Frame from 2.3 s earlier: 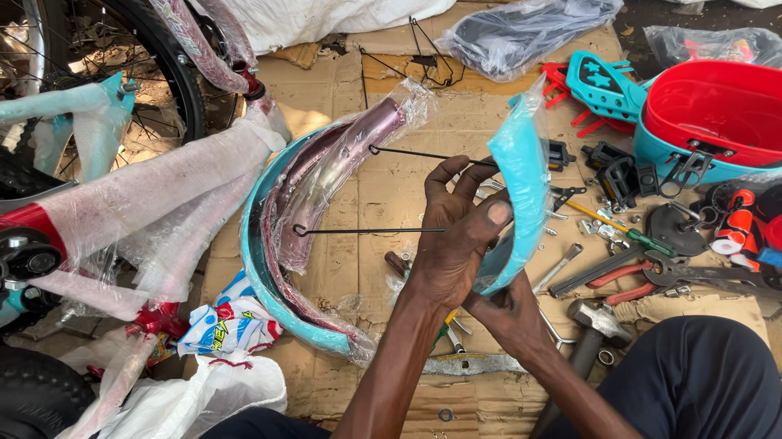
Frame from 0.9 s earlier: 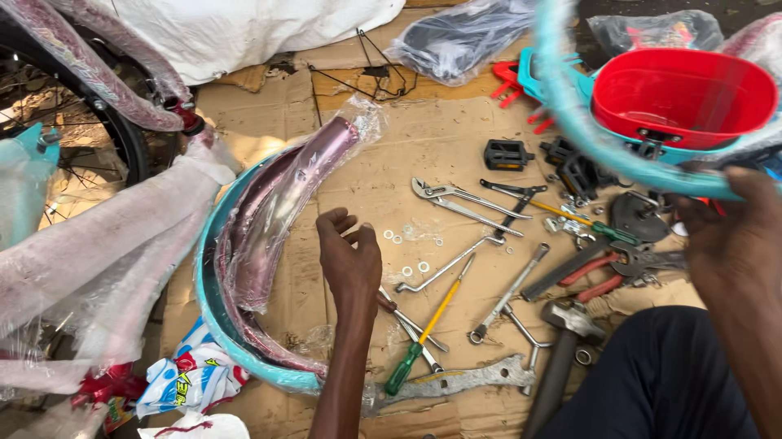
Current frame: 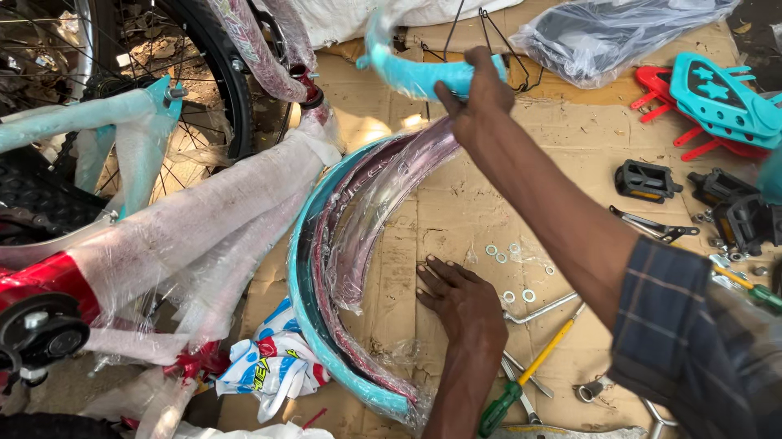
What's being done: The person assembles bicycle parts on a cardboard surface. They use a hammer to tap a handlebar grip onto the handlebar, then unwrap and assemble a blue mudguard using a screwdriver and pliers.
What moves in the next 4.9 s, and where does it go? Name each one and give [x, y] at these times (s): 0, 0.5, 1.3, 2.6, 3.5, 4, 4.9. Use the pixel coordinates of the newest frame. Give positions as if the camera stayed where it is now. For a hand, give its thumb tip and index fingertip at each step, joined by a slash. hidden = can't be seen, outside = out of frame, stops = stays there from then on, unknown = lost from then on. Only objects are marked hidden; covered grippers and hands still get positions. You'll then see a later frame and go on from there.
short blue mudguard with wire stay: [418, 77] [360, 67] [370, 23] [401, 88] stops
long blue mudguard: [299, 287] [299, 287] [299, 287] [299, 287] [299, 287] [299, 287] [241, 291]
long red mudguard in plastic wrap: [320, 278] [320, 278] [320, 278] [320, 278] [342, 253] [344, 257] [398, 248]
short red mudguard in plastic wrap: [376, 201] [376, 201] [376, 201] [376, 201] [376, 201] [425, 235] [425, 213]
bunch of black wire mudguard stays: [507, 59] [507, 59] [507, 59] [574, 246] [543, 320] [603, 366] [603, 366]
left hand: [480, 312]/[449, 263] [478, 312]/[447, 262] [478, 301]/[454, 266] [473, 307]/[449, 270] [387, 277]/[365, 264] [360, 266]/[344, 254] [263, 309]/[263, 279]
right hand: [467, 48]/[463, 63] [367, 128]/[389, 148] [369, 86]/[350, 70] [613, 327]/[588, 311] [503, 344]/[502, 337] [487, 350]/[484, 339] [426, 335]/[429, 308]

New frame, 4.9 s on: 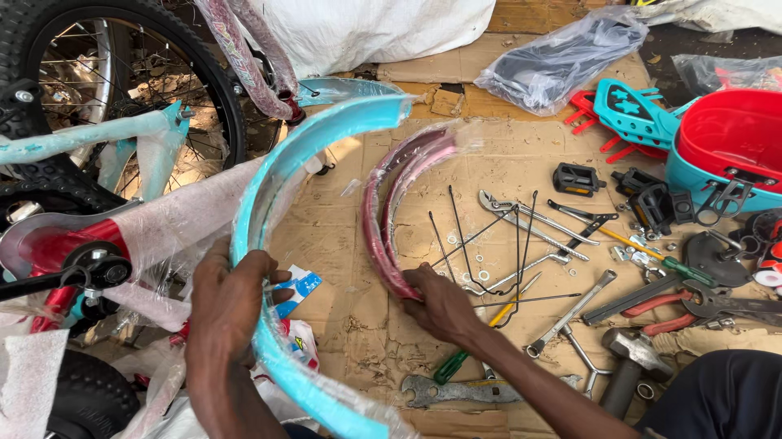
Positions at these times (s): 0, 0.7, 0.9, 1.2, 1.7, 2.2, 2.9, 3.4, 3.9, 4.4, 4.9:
long blue mudguard: [248, 250] [363, 175] [487, 127] [522, 256] [424, 289] [450, 269] [459, 258] [418, 277] [406, 245] [410, 253] [413, 252]
long red mudguard in plastic wrap: [370, 219] [293, 254] stops
short red mudguard in plastic wrap: [393, 201] [316, 183] stops
bunch of black wire mudguard stays: [489, 250] [489, 250] [489, 250] [489, 250] [489, 250] [489, 250] [489, 250] [489, 250] [489, 250] [493, 279] [494, 283]
left hand: [267, 257]/[265, 244] [419, 217]/[353, 167] [491, 232]/[437, 187] [451, 282]/[465, 254] [514, 299]/[486, 247] [510, 251]/[463, 208] [459, 238]/[392, 220] [500, 279]/[459, 225] [451, 219]/[442, 229] [428, 191]/[421, 233] [438, 191]/[430, 228]
right hand: [399, 304]/[401, 284] [528, 216]/[503, 223] [605, 177]/[564, 161] [665, 146]/[647, 113] [486, 239]/[497, 206] [566, 212]/[567, 197] [595, 219]/[582, 219] [455, 187]/[506, 153] [502, 205]/[487, 209] [491, 319]/[480, 313] [645, 244]/[640, 233]

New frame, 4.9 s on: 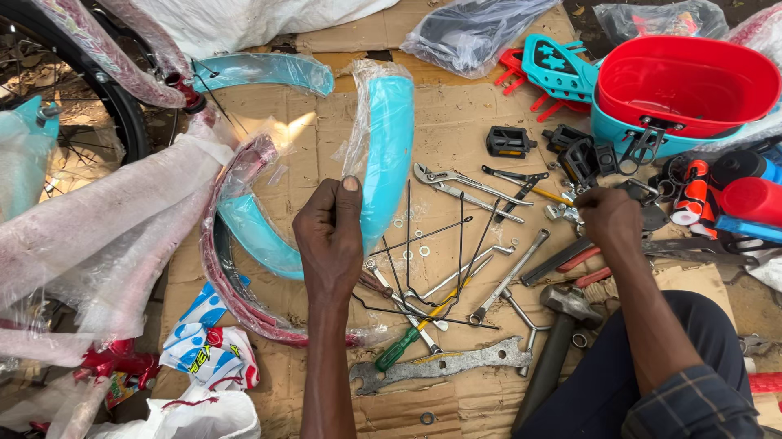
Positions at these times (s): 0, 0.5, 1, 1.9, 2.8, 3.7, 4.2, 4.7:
long blue mudguard: [330, 250] [334, 252] [336, 274] [336, 279] [336, 280] [328, 283] stops
left hand: [349, 180]/[348, 221] [352, 177]/[346, 222] [399, 207]/[391, 233] [412, 228]/[404, 246] [418, 225]/[409, 237] [451, 226]/[449, 223] [438, 226]/[448, 241] [433, 229]/[442, 239]
right hand: [582, 209]/[577, 200] [474, 266]/[469, 255] [564, 166]/[554, 155] [550, 160]/[556, 164] [450, 261]/[448, 251] [462, 228]/[460, 222] [455, 223]/[444, 211] [450, 230]/[440, 228]

